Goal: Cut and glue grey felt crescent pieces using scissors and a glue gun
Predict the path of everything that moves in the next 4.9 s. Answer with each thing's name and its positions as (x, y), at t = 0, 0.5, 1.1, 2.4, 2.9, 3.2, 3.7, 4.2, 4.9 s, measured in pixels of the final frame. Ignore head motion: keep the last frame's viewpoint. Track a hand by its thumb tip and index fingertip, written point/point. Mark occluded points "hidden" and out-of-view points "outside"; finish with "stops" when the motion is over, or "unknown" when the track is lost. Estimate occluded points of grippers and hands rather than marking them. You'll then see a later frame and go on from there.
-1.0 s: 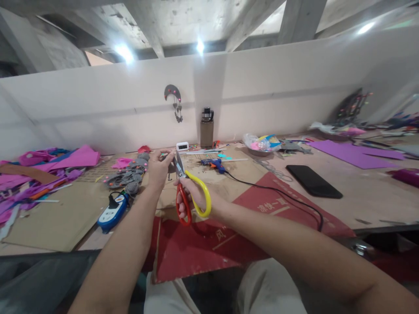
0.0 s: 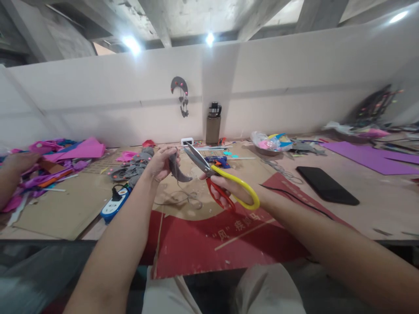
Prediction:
scissors with yellow and red handles: (219, 178) (220, 176) (222, 177) (234, 204) (234, 204) (235, 204) (226, 172) stops
grey felt crescent: (177, 172) (177, 176) (177, 175) (180, 175) (180, 174) (180, 173) (181, 177) (183, 178) (184, 180)
left hand: (177, 149)/(176, 151) (180, 153)/(179, 154) (180, 153)/(178, 154) (184, 154)/(181, 155) (181, 152)/(178, 153) (180, 150)/(177, 152) (184, 154)/(181, 154) (187, 156)/(185, 154) (188, 158)/(187, 156)
right hand: (209, 176)/(201, 178) (210, 177)/(204, 180) (215, 180)/(209, 182) (220, 164)/(224, 165) (245, 206)/(235, 203) (252, 212)/(231, 196) (226, 186)/(219, 179) (223, 183)/(218, 180) (221, 185)/(218, 183)

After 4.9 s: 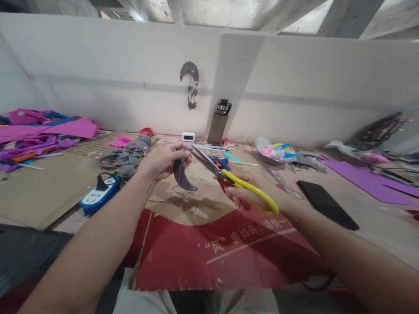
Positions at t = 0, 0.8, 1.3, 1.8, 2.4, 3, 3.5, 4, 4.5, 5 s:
scissors with yellow and red handles: (232, 179) (232, 181) (233, 182) (231, 181) (237, 219) (232, 220) stops
grey felt crescent: (181, 178) (184, 176) (184, 176) (182, 175) (181, 170) (181, 166) (173, 158) (191, 172) stops
long piece of twine: (185, 206) (184, 201) (184, 202) (184, 202) (181, 199) (176, 195) (164, 192) (167, 204) stops
left hand: (191, 154)/(189, 151) (192, 153)/(193, 150) (192, 154)/(194, 151) (185, 156)/(191, 149) (183, 151)/(185, 142) (182, 145)/(181, 138) (176, 141)/(173, 135) (196, 154)/(197, 147) (195, 159)/(203, 154) (198, 157)/(203, 158)
right hand: (225, 191)/(219, 187) (224, 188)/(215, 185) (223, 189)/(216, 184) (225, 188)/(217, 185) (240, 220)/(223, 215) (201, 169)/(200, 164) (172, 193)/(173, 194) (200, 151)/(201, 151) (202, 153)/(199, 152) (205, 154)/(203, 156)

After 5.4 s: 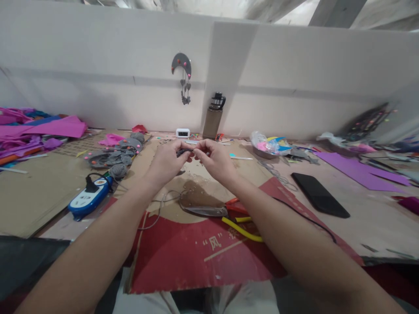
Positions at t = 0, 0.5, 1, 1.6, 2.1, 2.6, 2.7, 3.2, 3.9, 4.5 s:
grey felt crescent: (183, 155) (183, 154) (183, 153) (181, 153) (179, 160) (172, 161) (172, 162) (168, 158) stops
blue hot glue gun: (216, 159) (216, 159) (216, 159) (216, 159) (216, 159) (216, 159) (216, 159) (218, 150) (212, 138) (209, 140)
left hand: (189, 153)/(194, 151) (191, 153)/(193, 155) (196, 151)/(195, 157) (191, 153)/(192, 156) (191, 148)/(189, 153) (179, 135)/(175, 138) (178, 135)/(174, 138) (175, 135)/(172, 138) (170, 132)/(168, 138) (171, 133)/(170, 138)
right hand: (195, 150)/(196, 153) (193, 151)/(196, 157) (195, 149)/(200, 155) (193, 148)/(196, 154) (195, 143)/(196, 148) (223, 149)/(226, 155) (224, 157)/(228, 165) (218, 161)/(218, 160) (211, 148)/(206, 147) (209, 153)/(204, 155)

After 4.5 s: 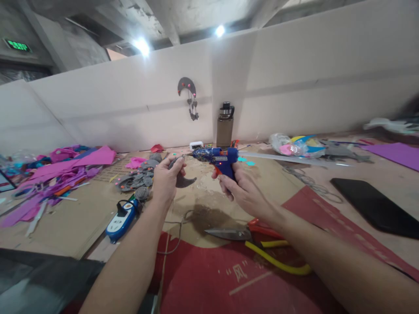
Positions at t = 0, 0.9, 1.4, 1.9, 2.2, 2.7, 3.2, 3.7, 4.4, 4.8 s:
grey felt crescent: (181, 181) (182, 181) (181, 180) (181, 181) (181, 181) (184, 173) (193, 179) (196, 179) (201, 182) (204, 192)
left hand: (183, 158)/(183, 161) (183, 157)/(183, 162) (183, 157)/(182, 161) (184, 157)/(182, 160) (183, 157)/(181, 159) (195, 169)/(194, 167) (204, 176)/(204, 174) (207, 177)/(206, 176) (208, 182)/(210, 181) (214, 177)/(214, 179)

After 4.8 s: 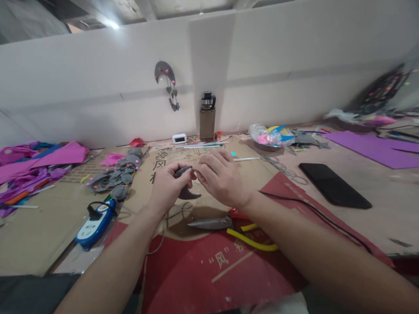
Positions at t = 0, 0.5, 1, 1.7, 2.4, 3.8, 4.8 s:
grey felt crescent: (184, 187) (180, 186) (183, 176) (177, 205) (183, 189) (174, 172) (193, 180)
left hand: (194, 170)/(194, 172) (186, 164)/(183, 164) (193, 170)/(190, 168) (193, 177)/(194, 184) (192, 165)/(188, 169) (183, 168)/(172, 162) (196, 178)/(194, 178)
right hand: (198, 172)/(194, 173) (202, 169)/(196, 166) (194, 165)/(195, 167) (194, 172)/(194, 175) (204, 155)/(201, 163) (205, 162)/(205, 166) (198, 166)/(204, 182)

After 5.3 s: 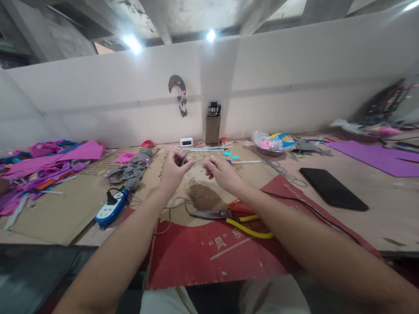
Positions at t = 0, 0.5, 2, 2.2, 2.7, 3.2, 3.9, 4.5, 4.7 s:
grey felt crescent: (180, 160) (175, 158) (192, 179) stops
left hand: (194, 160)/(182, 159) (190, 156)/(185, 160) (201, 166)/(201, 167) (198, 161)/(198, 168) (202, 166)/(204, 168) (196, 157)/(197, 165) (200, 159)/(207, 171) (193, 186)/(191, 175) (189, 187)/(191, 177)
right hand: (205, 163)/(207, 169) (208, 162)/(206, 163) (200, 165)/(203, 169) (200, 164)/(201, 168) (200, 165)/(202, 168) (201, 163)/(205, 167) (201, 165)/(199, 166) (207, 165)/(211, 168) (206, 174)/(206, 174)

